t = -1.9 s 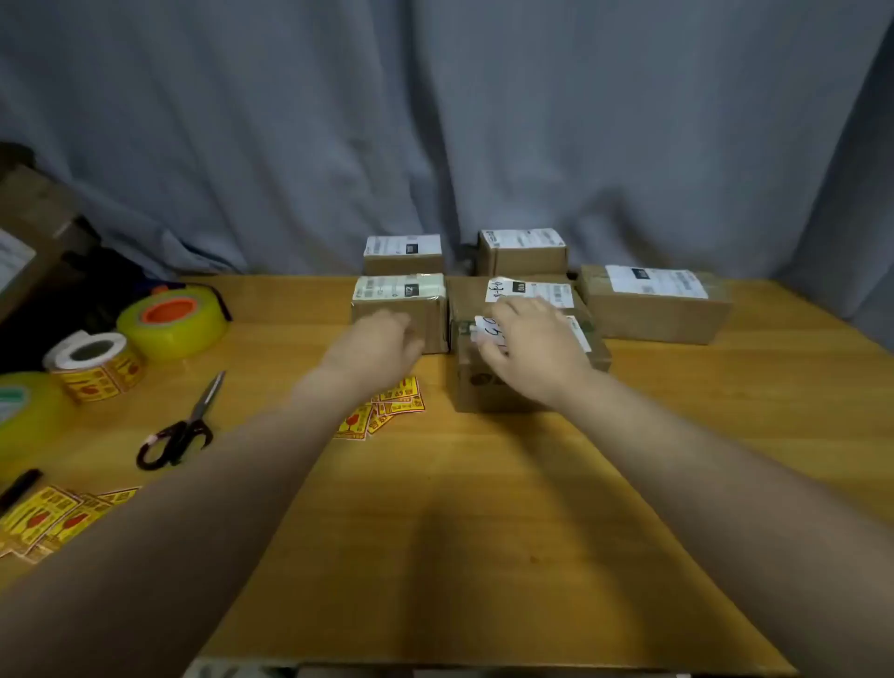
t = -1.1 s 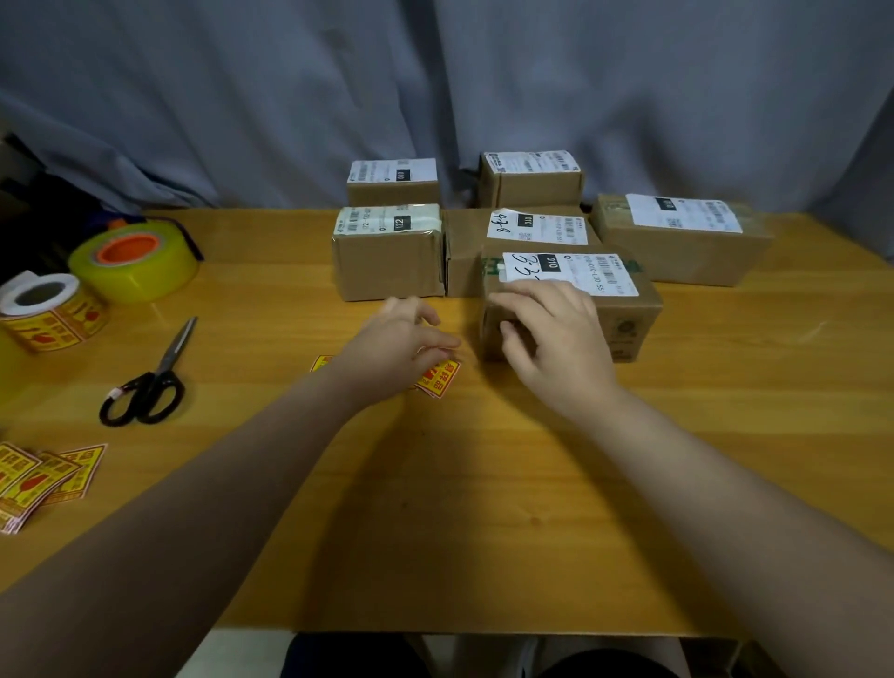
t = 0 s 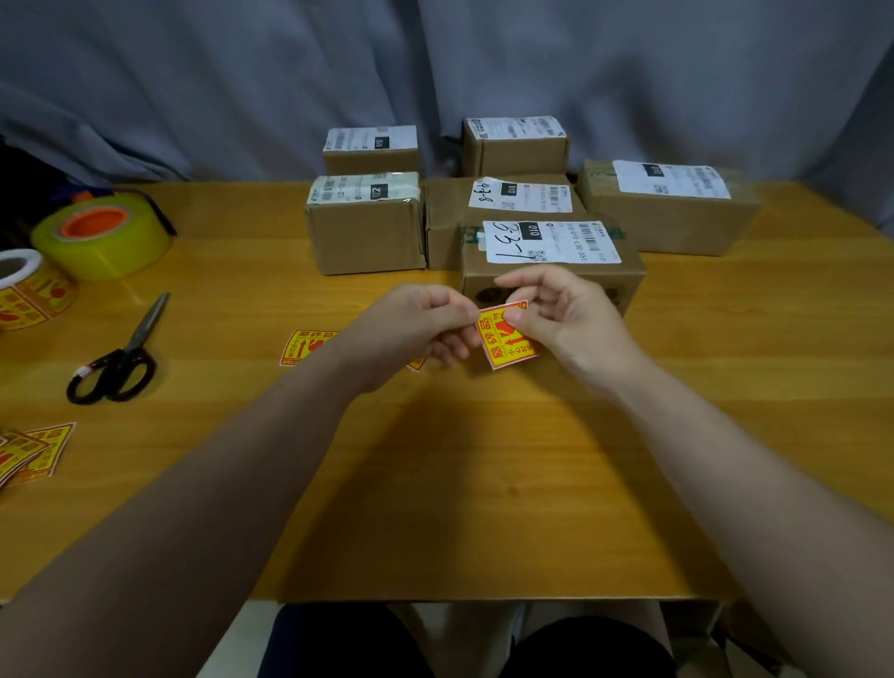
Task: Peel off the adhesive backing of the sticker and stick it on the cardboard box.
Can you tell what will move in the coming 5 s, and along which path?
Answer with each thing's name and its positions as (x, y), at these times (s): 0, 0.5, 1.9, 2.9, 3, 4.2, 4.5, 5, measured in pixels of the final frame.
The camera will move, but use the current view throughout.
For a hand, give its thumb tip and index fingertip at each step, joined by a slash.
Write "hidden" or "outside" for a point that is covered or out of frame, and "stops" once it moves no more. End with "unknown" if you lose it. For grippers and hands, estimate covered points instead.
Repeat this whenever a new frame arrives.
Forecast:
yellow and red fragile sticker: (507, 334) (498, 329) (477, 353) (476, 324) (473, 328) (713, 252) (689, 242) (584, 267)
left hand: (477, 316)/(485, 326) (480, 315)/(488, 322) (477, 329)/(486, 333) (452, 322)/(458, 336) (445, 325)/(445, 335) (547, 309)/(542, 233) (529, 288)/(533, 237) (533, 224)/(537, 199)
right hand: (504, 315)/(496, 282) (497, 320)/(502, 316) (491, 332)/(482, 325) (495, 336)/(477, 321) (493, 326)/(483, 318) (642, 343)/(711, 261) (657, 304)/(688, 255) (592, 256)/(596, 253)

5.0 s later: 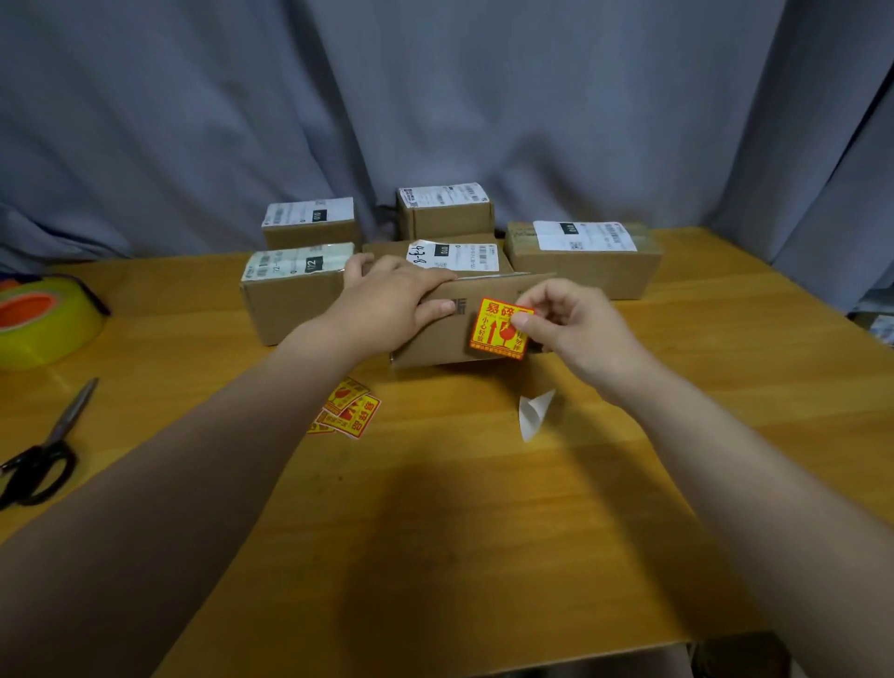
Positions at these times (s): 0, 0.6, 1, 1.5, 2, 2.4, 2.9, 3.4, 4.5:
yellow and red fragile sticker: (501, 328) (512, 319) (496, 306) (490, 309) (490, 310) (491, 310) (491, 312) (491, 314) (486, 343)
left hand: (454, 291)/(459, 266) (454, 277)/(460, 259) (456, 274)/(462, 257) (460, 265)/(463, 261) (474, 272)/(460, 260) (477, 272)/(460, 262) (483, 272)/(455, 263) (496, 313)/(456, 268) (471, 313)/(454, 299)
right hand: (508, 318)/(509, 316) (511, 284)/(501, 277) (511, 272)/(518, 269) (501, 272)/(513, 272) (504, 276)/(522, 279) (486, 274)/(516, 270) (494, 275)/(503, 261) (498, 277)/(502, 263) (480, 347)/(512, 288)

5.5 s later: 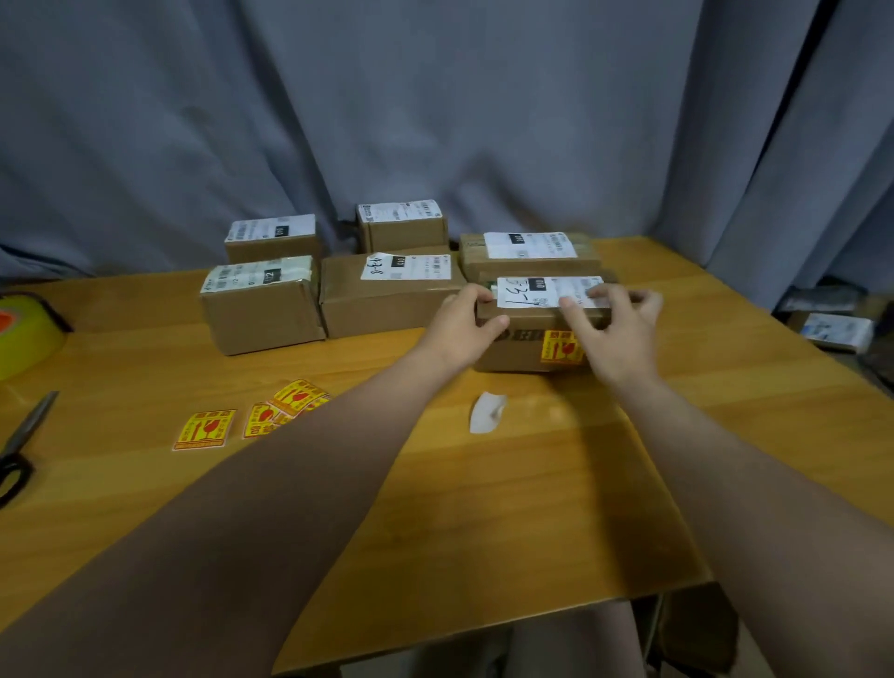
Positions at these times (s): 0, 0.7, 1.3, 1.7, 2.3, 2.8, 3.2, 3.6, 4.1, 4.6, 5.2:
printed cardboard box with green tape: (548, 323) (571, 320) stops
yellow and red fragile sticker: (300, 397) (300, 391) (299, 385) (352, 381) (371, 361) (373, 372) (373, 373) (370, 375) (361, 380) (367, 361) (446, 333)
left hand: (504, 317)/(492, 298) (359, 337)/(358, 315) (322, 407)/(311, 354) (340, 355)/(346, 359) (359, 362)/(366, 370) (366, 358)/(378, 360) (365, 360)/(377, 362) (363, 358)/(374, 362) (363, 354)/(368, 362) (369, 352)/(374, 365) (346, 350)/(345, 355)
right hand: (565, 300)/(585, 297) (400, 332)/(398, 315) (310, 376)/(329, 401) (357, 363)/(346, 350) (380, 363)/(382, 360) (379, 361)/(372, 346) (378, 359)/(369, 348) (377, 359)/(368, 350) (372, 360)/(366, 355) (376, 353)/(368, 355) (478, 329)/(466, 327)

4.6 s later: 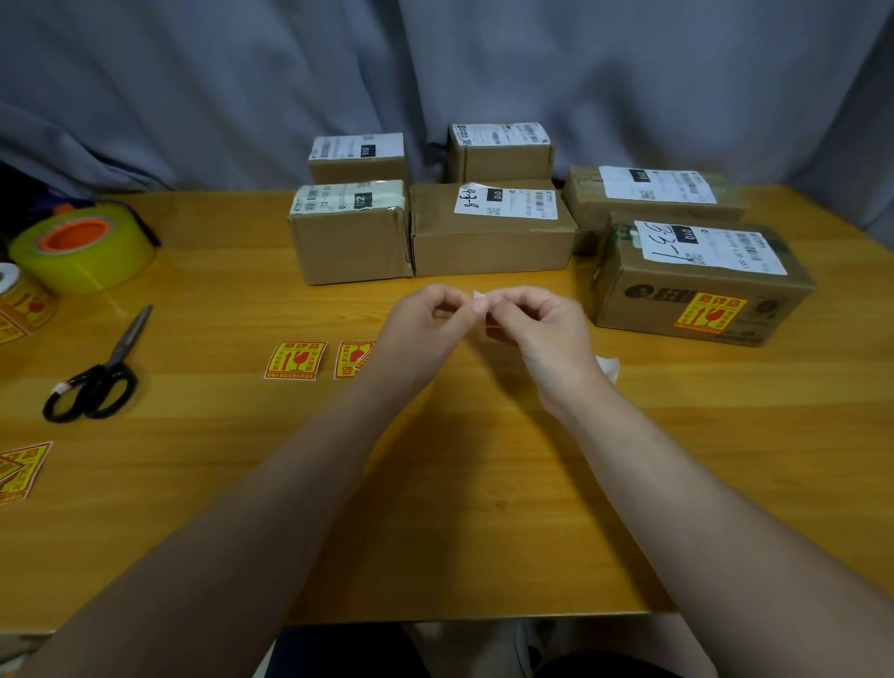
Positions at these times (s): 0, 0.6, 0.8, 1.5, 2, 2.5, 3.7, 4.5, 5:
flat plain cardboard box with white label: (493, 228) (493, 228) (493, 228) (493, 228) (493, 228) (493, 228) (487, 257) (501, 248) (502, 248)
yellow and red fragile sticker: (481, 306) (573, 282) (591, 278) (529, 289) (503, 263) (518, 231) (533, 235) (496, 251) (496, 247)
white sticker backing paper: hidden (446, 286) (558, 354) (568, 377) (575, 393) stops
left hand: (482, 296)/(483, 312) (451, 291)/(449, 297) (543, 367)/(532, 367) (519, 313)/(501, 313) (486, 276)/(483, 281) (462, 247)/(417, 215) (436, 294)/(454, 209) (451, 280)/(475, 195) (449, 279)/(484, 214)
right hand: (488, 298)/(480, 299) (607, 282)/(596, 278) (627, 278)/(616, 273) (551, 287)/(534, 288) (511, 260)/(508, 262) (529, 232)/(527, 232) (537, 223)/(537, 242) (508, 234)/(507, 252) (506, 227)/(506, 246)

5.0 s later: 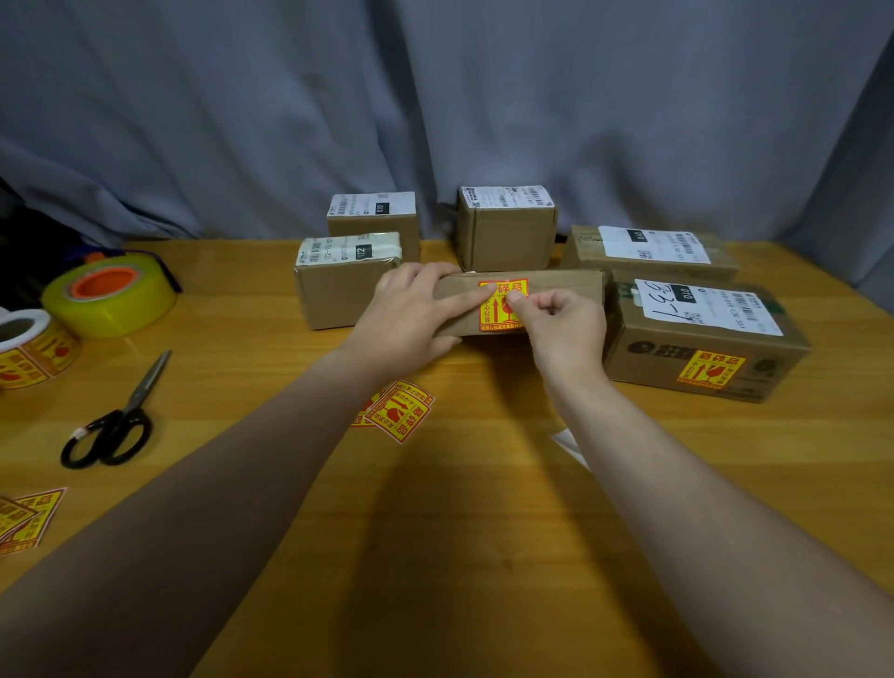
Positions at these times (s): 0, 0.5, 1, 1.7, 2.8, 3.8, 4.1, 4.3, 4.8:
flat plain cardboard box with white label: (508, 303) (510, 302) (509, 299) (506, 306) (508, 317) (559, 327) (586, 332) (596, 335) (596, 335)
yellow and red fragile sticker: (503, 305) (505, 306) (501, 303) (502, 306) (506, 322) (556, 362) (584, 371) stops
left hand: (458, 333)/(492, 275) (456, 336)/(486, 279) (458, 330)/(485, 274) (453, 339)/(476, 271) (461, 350)/(472, 281) (515, 344)/(517, 309) (536, 343)/(534, 301) (463, 346)/(457, 318) (427, 416)/(395, 384)
right hand: (513, 287)/(513, 304) (509, 273)/(519, 311) (515, 274)/(556, 255) (493, 318)/(516, 266) (501, 295)/(529, 283) (580, 330)/(601, 324) (582, 332)/(592, 316) (510, 340)/(511, 321) (450, 395)/(451, 378)

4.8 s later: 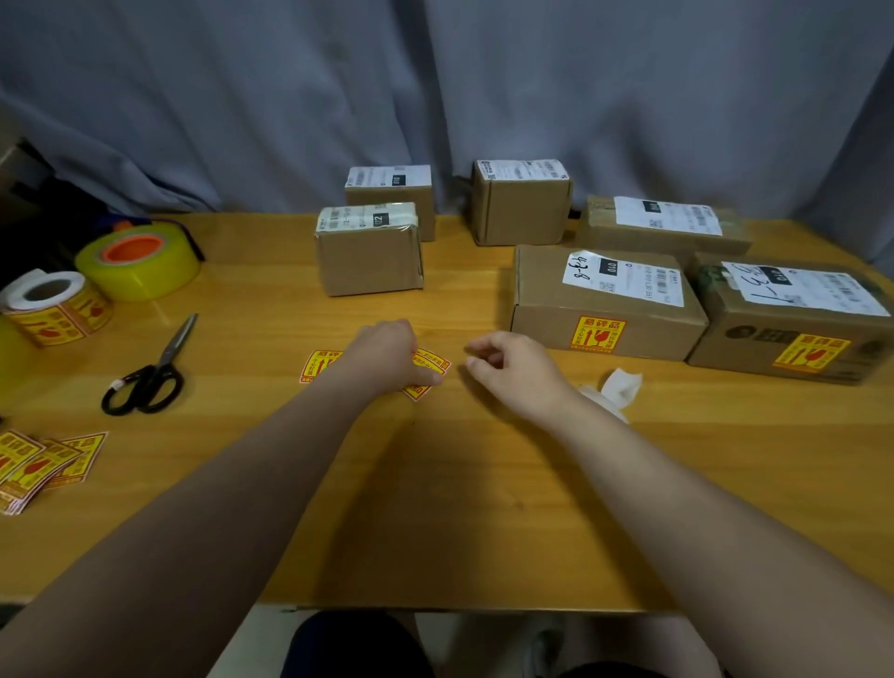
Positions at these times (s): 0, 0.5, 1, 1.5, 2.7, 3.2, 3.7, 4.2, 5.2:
yellow and red fragile sticker: (423, 372) (420, 369) (424, 359) (413, 347) (523, 326) (500, 324) (498, 328) stops
left hand: (443, 376)/(411, 346) (421, 384)/(415, 352) (444, 359)/(433, 335) (434, 320)/(428, 324) (493, 322)/(497, 330) (494, 309)/(504, 314) (491, 309)/(501, 314) (490, 308)/(499, 315) (499, 316)/(499, 321)
right hand: (465, 355)/(466, 340) (462, 351)/(461, 344) (460, 351)/(461, 346) (448, 342)/(451, 340) (515, 306)/(532, 264) (505, 313)/(496, 299) (506, 310)/(494, 300) (501, 310)/(490, 300) (505, 310)/(492, 312)

